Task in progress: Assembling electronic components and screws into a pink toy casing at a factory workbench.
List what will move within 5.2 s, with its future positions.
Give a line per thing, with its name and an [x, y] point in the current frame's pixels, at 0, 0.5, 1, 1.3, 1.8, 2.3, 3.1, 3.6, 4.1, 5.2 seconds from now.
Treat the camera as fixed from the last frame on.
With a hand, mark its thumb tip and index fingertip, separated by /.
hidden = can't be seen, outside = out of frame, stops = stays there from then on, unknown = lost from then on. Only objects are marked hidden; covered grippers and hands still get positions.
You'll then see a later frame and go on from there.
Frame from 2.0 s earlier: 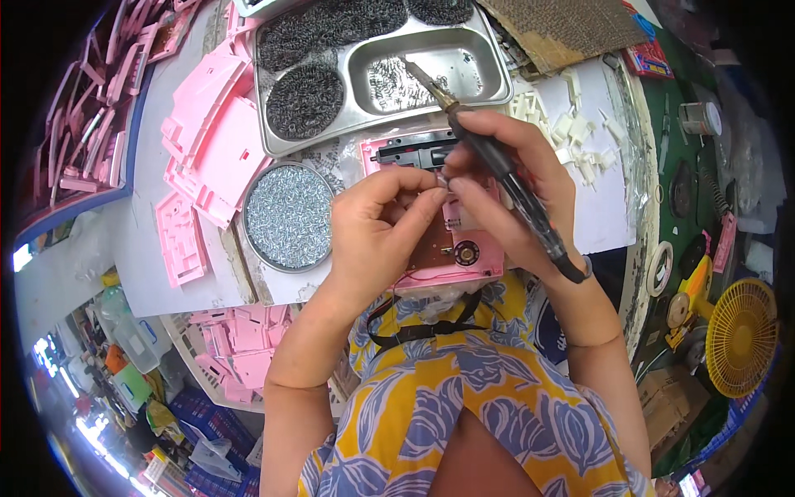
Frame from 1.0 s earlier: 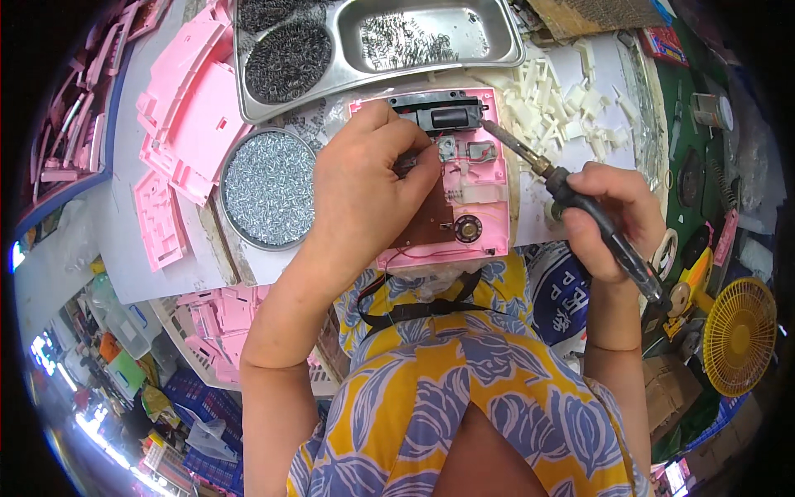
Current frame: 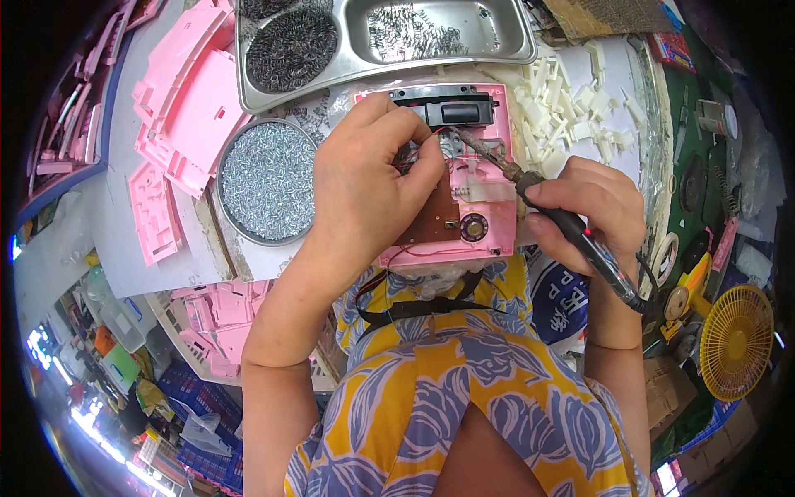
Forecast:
black soldering iron: [551, 209] [561, 206] [553, 195] [552, 192] [580, 214] [601, 213] [644, 225] [642, 223] [643, 225] [589, 269]
left hand: [430, 144]/[420, 146] [431, 145]/[418, 145] [432, 145]/[421, 144] [434, 142]/[420, 145] [435, 140]/[420, 145] [423, 153]/[410, 144] [487, 211]/[483, 203] [495, 208]/[478, 195] [481, 205]/[483, 202] [479, 212]/[481, 205]
right hand: [531, 214]/[535, 191] [543, 216]/[548, 188] [529, 203]/[532, 177] [531, 201]/[535, 175] [567, 226]/[575, 196] [589, 224]/[599, 195] [632, 237]/[647, 206] [630, 232]/[646, 203] [632, 230]/[647, 205] [575, 276]/[579, 253]

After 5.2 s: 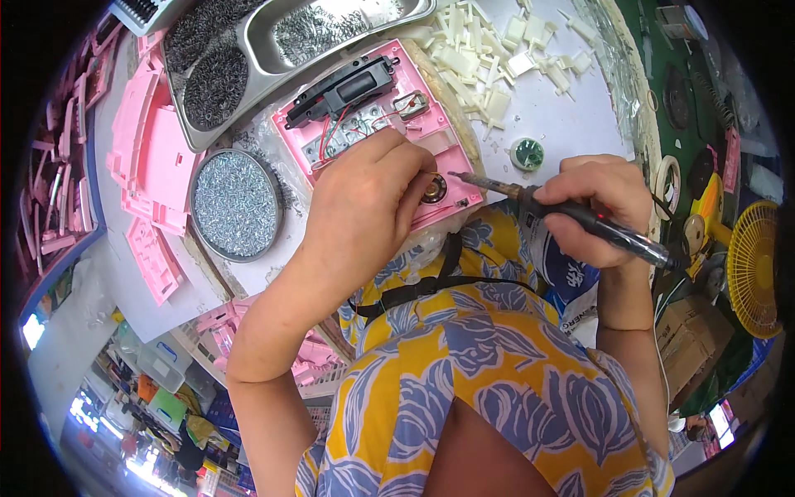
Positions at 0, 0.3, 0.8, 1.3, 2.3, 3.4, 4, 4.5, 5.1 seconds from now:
black soldering iron: [562, 211] [552, 208] [548, 205] [567, 201] [555, 211] [740, 219] [736, 127] [728, 115] [728, 115]
pink toy casing with circuit board: [373, 134] [373, 134] [373, 134] [373, 134] [373, 134] [384, 131] [383, 126] [375, 139] [387, 151]
left hand: [426, 180]/[424, 173] [423, 185]/[424, 174] [413, 188]/[419, 176] [417, 190]/[420, 177] [421, 194]/[424, 180] [409, 198]/[414, 187] [408, 191]/[410, 173] [394, 203]/[395, 164] [368, 142]/[360, 131]
right hand: [548, 223]/[544, 196] [540, 222]/[535, 196] [534, 219]/[528, 192] [556, 212]/[553, 185] [546, 226]/[541, 199] [749, 212]/[749, 199] [734, 142]/[727, 129] [453, 204]/[450, 173] [424, 106]/[447, 99]

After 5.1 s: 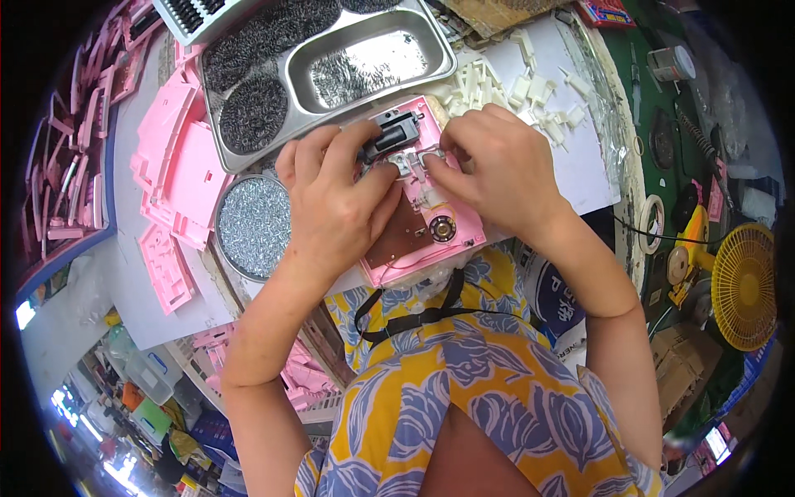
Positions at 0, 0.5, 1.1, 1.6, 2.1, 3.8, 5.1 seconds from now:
pink plastic back cover: hidden hidden hidden hidden [386, 54] [398, 185] [398, 185]
left hand: [392, 183]/[385, 173] [401, 196]/[401, 167] [397, 267]/[422, 195] [393, 254]/[415, 187] [391, 198]/[430, 126] [262, 207]/[258, 213] [422, 235]/[412, 237]
right hand: [442, 155]/[461, 150] [439, 179]/[443, 162] outside unknown

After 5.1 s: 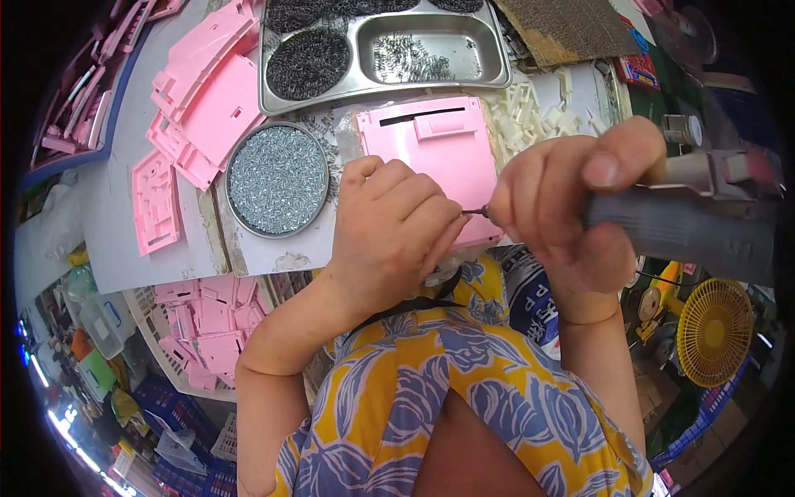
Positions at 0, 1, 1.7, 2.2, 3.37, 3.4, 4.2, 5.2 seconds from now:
grey electric screwdriver: [658, 217] [635, 284] [662, 307] [641, 210] [679, 276] [678, 274] [703, 200] [660, 194]
left hand: [453, 220]/[447, 218] [462, 225]/[444, 230] [483, 256]/[489, 244] [298, 174]/[288, 167] [460, 225]/[460, 211] [460, 225]/[460, 212] [460, 197]/[438, 199] [431, 184]/[429, 169]
right hand: [608, 245]/[599, 148] [562, 286]/[575, 241] [617, 339]/[636, 275] [536, 171]/[561, 140] [650, 293]/[666, 209] [648, 297]/[665, 210] [654, 141]/[679, 91] [512, 136]/[516, 67]

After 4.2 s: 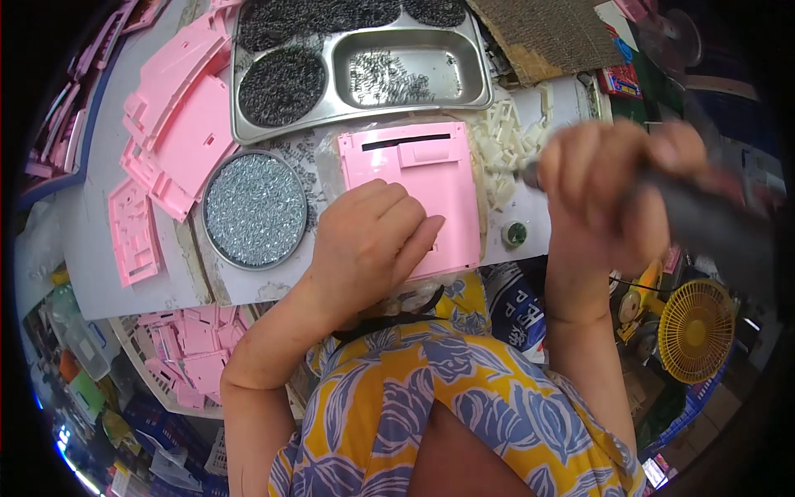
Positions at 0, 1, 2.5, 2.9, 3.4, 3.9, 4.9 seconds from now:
pink toy casing with circuit board: [412, 196] [412, 196] [412, 196] [412, 196] [412, 196] [412, 196] [314, 269]
pink plastic back cover: [412, 193] [412, 193] [412, 193] [412, 193] [412, 193] [412, 193] [314, 268]
grey electric screwdriver: [677, 209] [509, 162] [219, 289] [373, 197] [355, 201] [368, 381] [686, 407]
left hand: [432, 226]/[410, 231] [402, 217]/[400, 204] [361, 260]/[339, 246] [295, 235]/[281, 246] [344, 245]/[334, 238] [359, 272]/[355, 259] [266, 254]/[238, 213]
right hand: [628, 195]/[662, 145] [481, 240]/[489, 141] [306, 383]/[301, 251] [295, 232]/[329, 164] [288, 240]/[308, 186] [331, 359]/[367, 285] [701, 412]/[731, 356]

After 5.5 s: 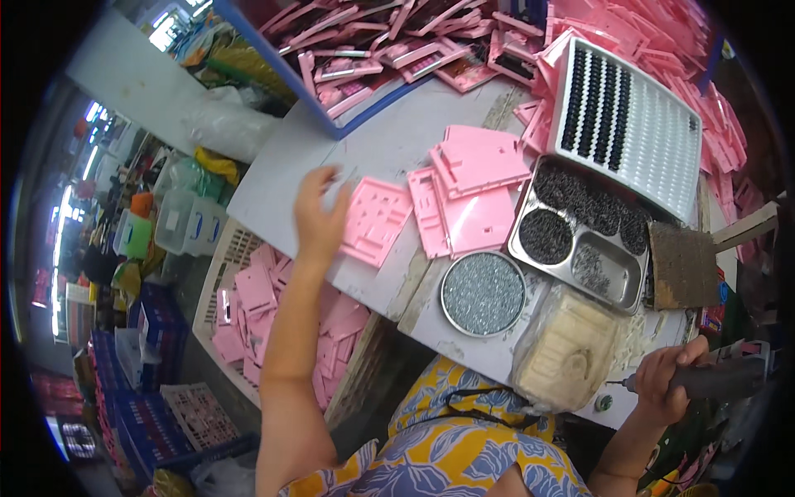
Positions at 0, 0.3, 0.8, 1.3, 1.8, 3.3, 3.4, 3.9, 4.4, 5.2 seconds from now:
grey electric screwdriver: [711, 378] [717, 362] [739, 258] stops
pink toy casing with circuit board: [358, 91] [390, 64] [449, 94] [609, 375] [585, 355] [578, 355] [574, 354] [579, 348] [575, 347] [578, 352]
left hand: [346, 188]/[335, 170] [388, 76]/[381, 68] [362, 105]/[387, 93] [531, 406]/[547, 394] [524, 396]/[526, 391] [500, 385]/[500, 382] [491, 402]/[493, 395] [511, 394]/[523, 380] [506, 397]/[512, 387] [501, 395]/[507, 386]
right hand: [677, 396]/[683, 358] [693, 379]/[694, 348] [586, 400]/[587, 365] [613, 364]/[589, 364] [584, 417]/[591, 414] [516, 411]/[526, 391] [513, 401]/[520, 385] [512, 402]/[523, 390] [682, 169]/[684, 162] [712, 138]/[716, 135]

